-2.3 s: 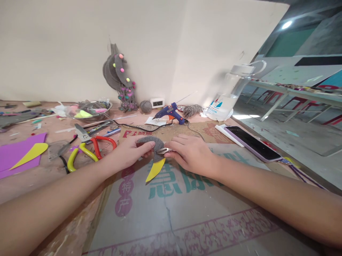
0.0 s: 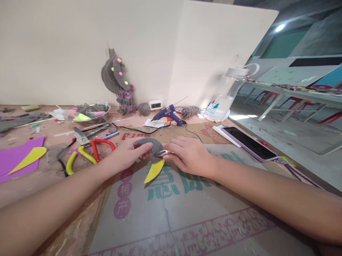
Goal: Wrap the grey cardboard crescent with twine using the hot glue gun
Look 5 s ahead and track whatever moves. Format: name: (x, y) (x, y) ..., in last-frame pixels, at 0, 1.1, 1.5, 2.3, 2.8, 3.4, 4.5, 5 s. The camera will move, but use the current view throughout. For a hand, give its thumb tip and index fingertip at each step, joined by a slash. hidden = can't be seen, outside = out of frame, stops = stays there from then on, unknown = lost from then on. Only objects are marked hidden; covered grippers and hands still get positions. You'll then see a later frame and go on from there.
small metal thread snips: (165, 152) (165, 151) (164, 151) (164, 153) (176, 139) (172, 143) (172, 142) (168, 147)
right hand: (166, 157)/(165, 151) (167, 155)/(166, 151) (167, 155)/(166, 150) (166, 157)/(165, 151) (166, 143)/(168, 134) (163, 145)/(166, 152) (167, 147)/(165, 141) (169, 150)/(167, 146)

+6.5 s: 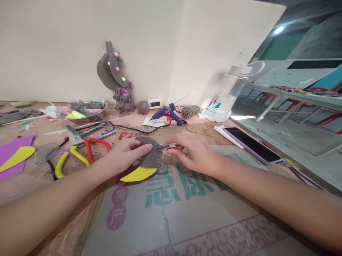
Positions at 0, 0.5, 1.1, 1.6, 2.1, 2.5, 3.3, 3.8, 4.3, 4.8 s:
twine-wrapped grey and yellow crescent: (154, 156) (154, 157) (154, 158) (154, 161) (154, 161) (154, 161) (154, 149) (153, 144) (153, 143) (151, 139)
small metal thread snips: (169, 146) (169, 148) (167, 149) (167, 151) (167, 151) (167, 151) (172, 147) (171, 152) (175, 137) (166, 139)
left hand: (154, 146)/(147, 159) (154, 147)/(148, 159) (155, 148)/(150, 160) (156, 152)/(150, 163) (155, 151)/(149, 162) (155, 151)/(150, 161) (156, 150)/(144, 159) (152, 142)/(143, 152) (151, 141)/(145, 151) (149, 137)/(140, 151)
right hand: (170, 151)/(169, 145) (170, 151)/(168, 146) (169, 152)/(167, 147) (170, 154)/(168, 150) (170, 154)/(168, 150) (170, 154)/(167, 149) (162, 149)/(164, 155) (162, 156)/(163, 159) (169, 139)/(167, 134) (169, 138)/(166, 136)

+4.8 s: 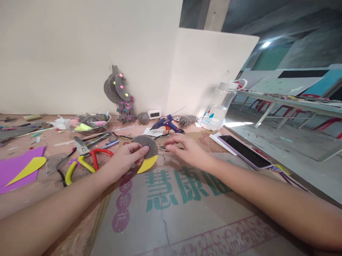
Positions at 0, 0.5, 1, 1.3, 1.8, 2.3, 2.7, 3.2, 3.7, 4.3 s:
blue hot glue gun: (166, 123) (166, 123) (166, 123) (166, 123) (166, 123) (165, 122) (180, 114) (184, 151) (180, 153) (180, 154)
left hand: (149, 147)/(141, 160) (149, 147)/(142, 159) (152, 152)/(151, 159) (151, 150)/(148, 159) (145, 141)/(144, 155) (151, 150)/(148, 153) (149, 146)/(147, 149) (147, 145)/(143, 147) (147, 146)/(145, 143) (147, 146)/(145, 144)
right hand: (166, 148)/(164, 145) (159, 167)/(160, 162) (168, 153)/(169, 154) (163, 163)/(165, 160) (184, 128)/(184, 123) (165, 127)/(167, 124) (176, 123)/(174, 123) (176, 159)/(178, 157) (173, 162)/(176, 156) (173, 162)/(175, 157)

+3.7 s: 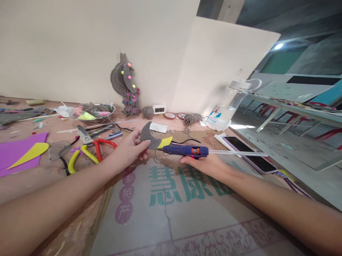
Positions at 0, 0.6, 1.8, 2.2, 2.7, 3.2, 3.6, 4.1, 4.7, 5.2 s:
blue hot glue gun: (188, 151) (187, 152) (189, 149) (192, 146) (192, 145) (193, 144) (192, 144) (208, 115) (166, 114) (171, 113)
right hand: (179, 159)/(181, 153) (179, 159)/(181, 155) (181, 157)/(182, 153) (182, 154)/(186, 152) (184, 151)/(185, 149) (184, 150)/(187, 149) (185, 149)/(188, 150) (199, 121)/(195, 127) (163, 118)/(165, 121) (171, 116)/(172, 117)

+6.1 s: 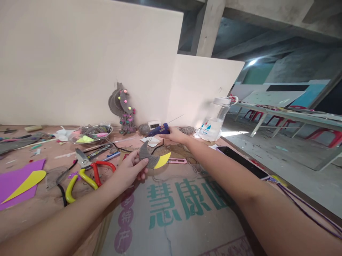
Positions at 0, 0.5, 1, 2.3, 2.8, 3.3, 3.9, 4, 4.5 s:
twine-wrapped grey and yellow crescent: (151, 160) (149, 157) (152, 164) (156, 168) (155, 168) (155, 167) (157, 169) (157, 170) (159, 173)
left hand: (152, 158)/(149, 158) (149, 157)/(145, 149) (151, 158)/(151, 159) (159, 178)/(151, 169) (153, 166)/(154, 168) (159, 178)/(156, 168) (159, 179)/(154, 173) (158, 179)/(154, 173) (159, 184)/(155, 175)
right hand: (161, 136)/(161, 133) (171, 136)/(169, 138) (164, 180)/(164, 183) (171, 169)/(171, 171) (171, 171)/(170, 172) (170, 169)/(170, 171) (172, 171)/(170, 172) (172, 170)/(170, 171) (171, 171)/(170, 175)

